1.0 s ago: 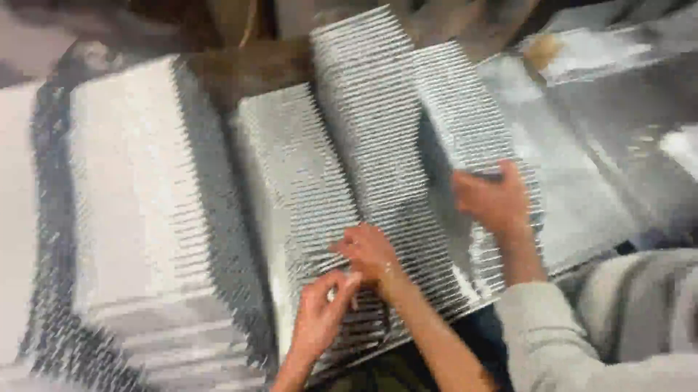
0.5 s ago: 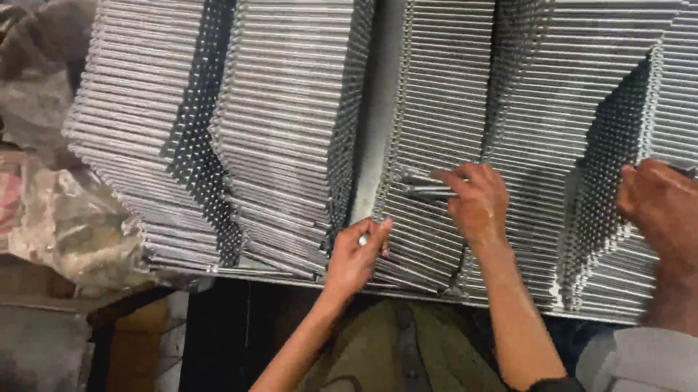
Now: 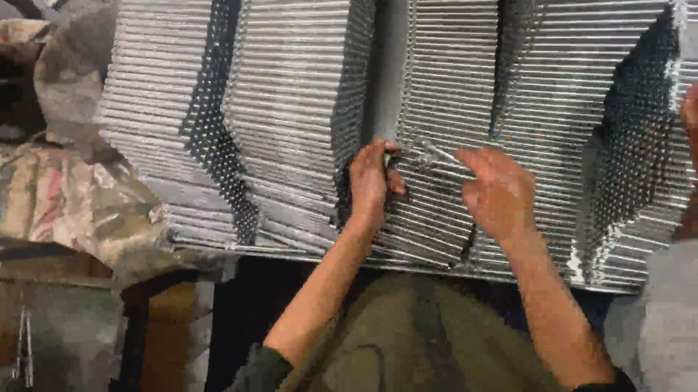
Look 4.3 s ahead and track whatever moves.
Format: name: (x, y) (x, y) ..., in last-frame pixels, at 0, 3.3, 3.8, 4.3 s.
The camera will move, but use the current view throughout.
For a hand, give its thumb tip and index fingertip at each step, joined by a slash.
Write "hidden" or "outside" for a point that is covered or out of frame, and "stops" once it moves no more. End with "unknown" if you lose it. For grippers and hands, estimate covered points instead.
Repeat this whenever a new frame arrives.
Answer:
right hand: (467, 183)/(456, 160) outside outside outside

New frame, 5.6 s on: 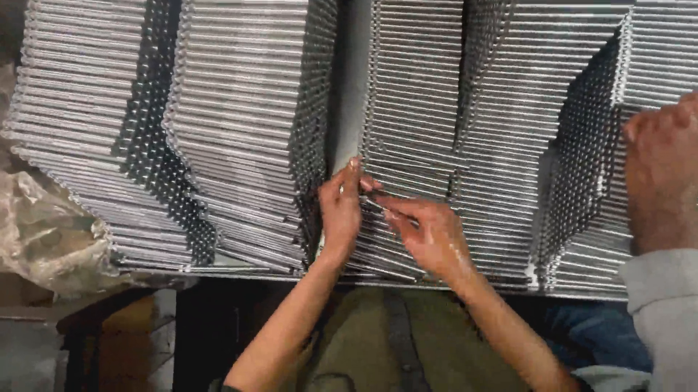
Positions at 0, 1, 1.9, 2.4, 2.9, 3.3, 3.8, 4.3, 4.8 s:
small cylindrical metal gauge: (358, 192) (352, 180) (381, 178) (372, 176) (365, 181) (361, 189) (364, 194) stops
bunch of steel rods: (382, 200) (383, 184) (418, 86) stops
bunch of steel rods: hidden hidden hidden hidden (513, 104) (511, 106) (508, 110) (570, 126) (539, 175)
left hand: (354, 157)/(372, 191) (336, 157)/(362, 187) (373, 148)/(388, 180) (370, 145)/(381, 169) (362, 149)/(373, 173) (361, 157)/(370, 180) (363, 163)/(372, 185) stops
right hand: (388, 211)/(375, 201) (396, 201)/(378, 188) (397, 99)/(398, 76) (491, 117)/(536, 94) (459, 139)/(468, 91) (463, 136)/(468, 101) (458, 136)/(465, 114) (601, 58)/(658, 29) (522, 166)/(528, 161)

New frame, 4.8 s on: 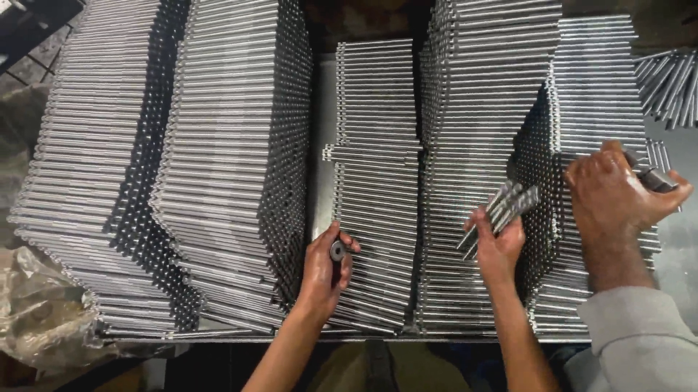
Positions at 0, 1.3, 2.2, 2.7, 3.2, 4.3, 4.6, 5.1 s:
small cylindrical metal gauge: (337, 252) (331, 223) (332, 216) (333, 213) (338, 217) (335, 204) hidden hidden
bunch of steel rods: (497, 219) (373, 234) (388, 206) (385, 225) (382, 229) (370, 222) (366, 223) (367, 230)
left hand: (335, 223)/(346, 241) (327, 192)/(340, 222) (326, 179)/(345, 208) (326, 188)/(344, 219) (333, 190)/(343, 218) (327, 178)/(340, 208) (329, 193)/(338, 203) (316, 187)/(340, 212)
right hand: (480, 212)/(484, 207) (370, 261)/(385, 246) (395, 224)/(392, 222) (376, 247)/(390, 234) (376, 254)/(386, 247) (362, 247)/(365, 241) (366, 245)/(365, 239) (396, 246)/(375, 222)

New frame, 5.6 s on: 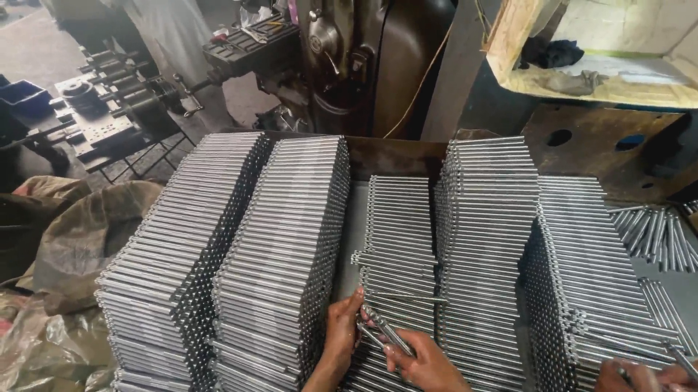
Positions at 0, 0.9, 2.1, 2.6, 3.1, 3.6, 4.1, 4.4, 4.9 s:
small cylindrical metal gauge: hidden hidden (350, 320) (358, 329) (354, 330) (349, 339) (355, 341) (347, 331) (335, 315)
bunch of steel rods: (387, 333) (385, 335) (385, 330) (389, 340) (381, 349) (374, 348) (373, 357) (374, 345) (398, 319)
left hand: (360, 288)/(363, 316) (361, 291)/(365, 320) (338, 295)/(355, 318) (357, 296)/(366, 323) (349, 302)/(363, 328) (338, 306)/(355, 329) (349, 304)/(360, 332) (355, 305)/(367, 333) (357, 298)/(353, 299)
right hand: (382, 345)/(383, 357) (384, 343)/(376, 337) (413, 338)/(393, 327) (389, 354)/(380, 351) (390, 358)/(373, 352) (402, 352)/(378, 342) (378, 364)/(366, 353) (372, 352)/(368, 345) (395, 332)/(389, 313)

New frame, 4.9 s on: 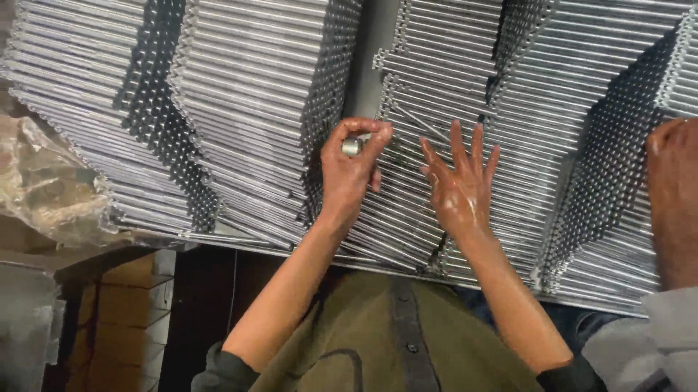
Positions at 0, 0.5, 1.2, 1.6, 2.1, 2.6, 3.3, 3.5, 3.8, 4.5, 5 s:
small cylindrical metal gauge: (352, 146) (386, 69) (389, 10) outside outside outside outside outside outside outside outside
bunch of steel rods: (434, 68) (444, 66) outside outside outside outside hidden hidden hidden hidden hidden
bunch of steel rods: (431, 150) (443, 85) outside outside outside outside hidden hidden hidden hidden hidden
left hand: (385, 125)/(378, 125) (398, 69)/(387, 26) (406, 11)/outside outside outside outside outside outside outside outside outside
right hand: (425, 165)/(421, 143) (425, 127)/(407, 96) (436, 46)/(423, 12) (446, 5)/outside outside outside outside outside outside outside outside

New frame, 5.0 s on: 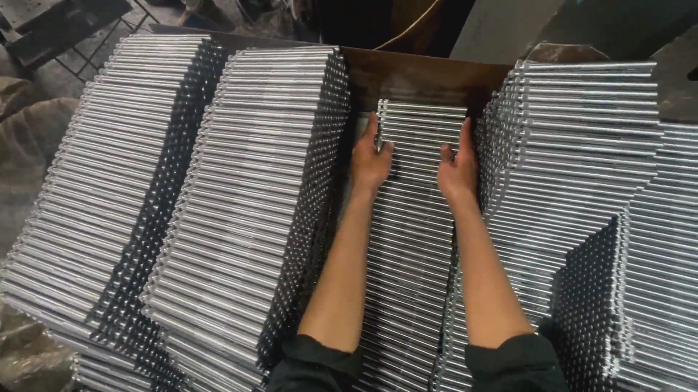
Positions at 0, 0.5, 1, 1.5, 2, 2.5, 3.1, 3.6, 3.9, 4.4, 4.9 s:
small cylindrical metal gauge: (378, 145) (372, 173) (372, 177) (371, 184) (373, 175) (377, 179) hidden hidden hidden hidden hidden
left hand: (390, 143)/(374, 114) (387, 174)/(365, 140) (387, 172)/(369, 147) (388, 177)/(370, 154) (390, 169)/(369, 153) (387, 172)/(365, 152) (378, 177)/(357, 151) (377, 186)/(358, 159) (374, 168)/(356, 143) (390, 149)/(374, 120) (387, 144)/(371, 112)
right hand: (450, 148)/(474, 120) (436, 178)/(467, 149) (437, 177)/(465, 160) (438, 181)/(464, 167) (440, 174)/(467, 164) (436, 178)/(466, 167) (391, 120)/(420, 79) (394, 117)/(426, 80) (419, 124)/(448, 89) (418, 158)/(461, 126) (439, 148)/(470, 122)

